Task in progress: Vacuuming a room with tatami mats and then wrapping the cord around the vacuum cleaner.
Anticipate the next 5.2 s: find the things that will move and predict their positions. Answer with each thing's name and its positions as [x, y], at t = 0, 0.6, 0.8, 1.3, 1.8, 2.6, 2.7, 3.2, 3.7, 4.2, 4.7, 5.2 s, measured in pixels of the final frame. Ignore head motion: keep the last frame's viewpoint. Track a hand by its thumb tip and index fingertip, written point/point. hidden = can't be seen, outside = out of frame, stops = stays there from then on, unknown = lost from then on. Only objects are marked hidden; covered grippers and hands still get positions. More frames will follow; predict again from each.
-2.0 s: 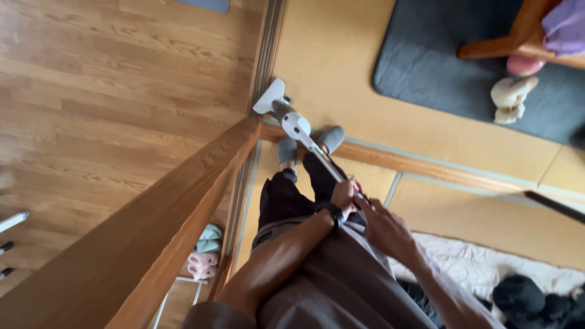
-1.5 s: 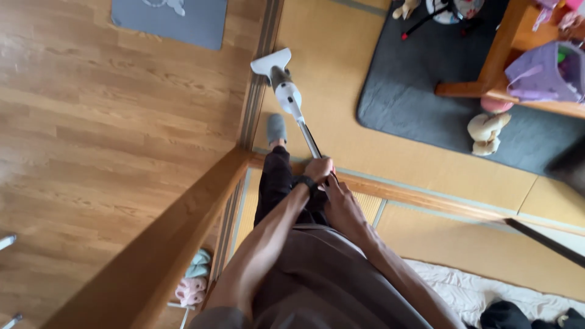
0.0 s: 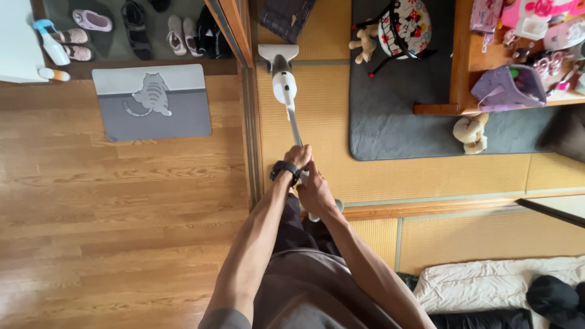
white stick vacuum cleaner: [286, 94] [286, 59] [286, 57] [299, 128] [306, 133] [321, 71] [324, 88] [341, 181] [342, 109] [346, 51] [340, 110] [337, 196]
left hand: [309, 147]/[311, 161] [307, 112]/[310, 115] [308, 112]/[308, 114] [345, 204]/[346, 208] [348, 212]/[349, 219] [350, 134]/[352, 143] [359, 156]/[359, 165] [398, 265]/[396, 272] [386, 182]/[386, 187] [385, 109]/[385, 117] [381, 182]/[380, 189] [383, 285]/[383, 294]
right hand: [302, 186]/[311, 155] [301, 145]/[301, 137] [301, 146]/[302, 141] [342, 237]/[345, 210] [347, 248]/[352, 220] [348, 159]/[357, 132] [359, 182]/[366, 152] [397, 299]/[402, 269] [385, 208]/[391, 182] [381, 128]/[388, 104] [380, 206]/[388, 179] [384, 320]/[393, 289]

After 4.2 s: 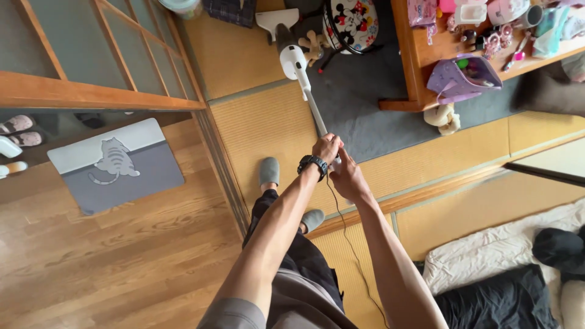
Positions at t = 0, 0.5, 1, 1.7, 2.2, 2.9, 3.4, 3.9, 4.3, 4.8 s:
white stick vacuum cleaner: [295, 69] [305, 128] [322, 214] [324, 224] [325, 208] [326, 200] [326, 205] [313, 184] stops
left hand: [339, 139]/[341, 146] [353, 209]/[354, 215] [376, 312]/[379, 320] [376, 317]/[379, 323] [376, 265]/[377, 268] [366, 226]/[368, 234] [326, 240]/[327, 238] [344, 277]/[341, 279] outside/[381, 325] outside
right hand: [334, 171]/[336, 144] [350, 250]/[353, 220] outside/[381, 326] outside [394, 295]/[386, 284] [375, 276]/[382, 266] [371, 282]/[384, 269] [382, 324]/[392, 313] outside outside

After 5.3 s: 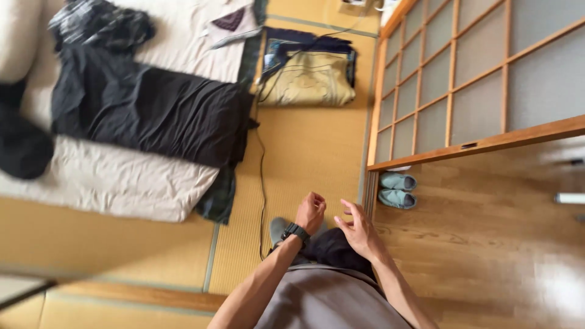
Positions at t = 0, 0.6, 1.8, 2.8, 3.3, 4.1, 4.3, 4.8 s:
black power cord: [261, 160] [261, 160] [261, 160] [336, 31] [350, 6] [311, 39] [320, 50] [291, 69]
left hand: [323, 200]/[320, 199] [359, 98]/[357, 97] outside [368, 10]/[368, 9] [342, 18]/[340, 19] [283, 14]/[292, 14] [290, 20]/[281, 22] [305, 92]/[303, 95]
right hand: [336, 217]/[342, 199] [374, 96]/[381, 85] [388, 5]/outside [368, 20]/[365, 23] outside [295, 23]/[285, 19] [285, 12]/[295, 34] [274, 9]/[293, 34]

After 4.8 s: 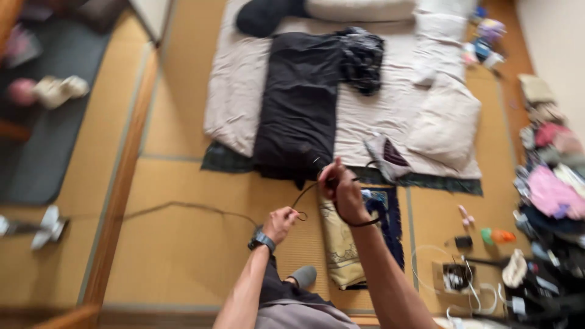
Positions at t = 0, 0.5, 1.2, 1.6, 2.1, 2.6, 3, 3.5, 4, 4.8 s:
black power cord: [306, 192] [193, 190] [94, 169] [25, 118] [26, 147] outside outside outside outside outside
left hand: [297, 215]/[297, 214] [137, 178]/[153, 175] [9, 200]/[68, 176] [27, 188]/[47, 186] outside outside outside outside outside outside
right hand: [340, 159]/[324, 182] [215, 160]/[213, 160] [77, 121]/[78, 132] outside outside/[3, 125] [10, 137]/[30, 148] outside outside outside outside

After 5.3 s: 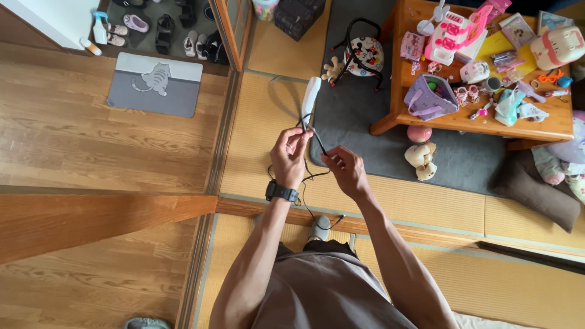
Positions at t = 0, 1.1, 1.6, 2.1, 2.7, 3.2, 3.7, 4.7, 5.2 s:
black power cord: [313, 137] [331, 123] [330, 154] [325, 154] [318, 167] [319, 150] [304, 155] [305, 146] [296, 168]
left hand: [306, 135]/[303, 130] [289, 113]/[297, 110] [316, 145]/[331, 146] [279, 162]/[280, 162] [304, 168]/[300, 172] [267, 162]/[264, 165] [297, 154]/[293, 163] [267, 172]/[266, 174] [288, 170]/[291, 165]
right hand: [323, 157]/[326, 157] [340, 177]/[339, 177] [319, 165]/[313, 165] [417, 131]/[404, 140] [339, 171]/[337, 169] [414, 148]/[414, 141] [306, 162]/[307, 159] [361, 125]/[354, 122] [296, 168]/[290, 164]

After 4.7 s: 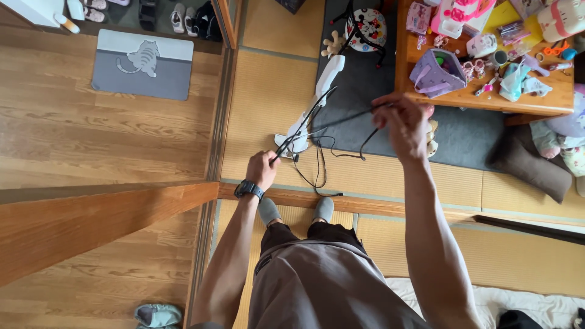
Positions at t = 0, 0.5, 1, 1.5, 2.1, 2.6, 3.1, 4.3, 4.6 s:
black power cord: [320, 131] [313, 154] [306, 158] [295, 160] [288, 151] [294, 161] [307, 155] [320, 155] [319, 170]
left hand: [277, 158]/[277, 159] [302, 156]/[304, 151] [298, 167]/[304, 141] [259, 161]/[264, 148] [283, 162]/[289, 150] [273, 157]/[270, 152] [273, 177]/[265, 187] [292, 152]/[299, 151] [333, 146]/[328, 119]
right hand: [384, 108]/[377, 104] [318, 156]/[311, 151] [306, 141]/[306, 141] [310, 137]/[312, 136] [296, 146]/[294, 150] [303, 151]/[300, 148] [338, 129]/[330, 131] [359, 181]/[372, 179] [337, 154]/[339, 145]

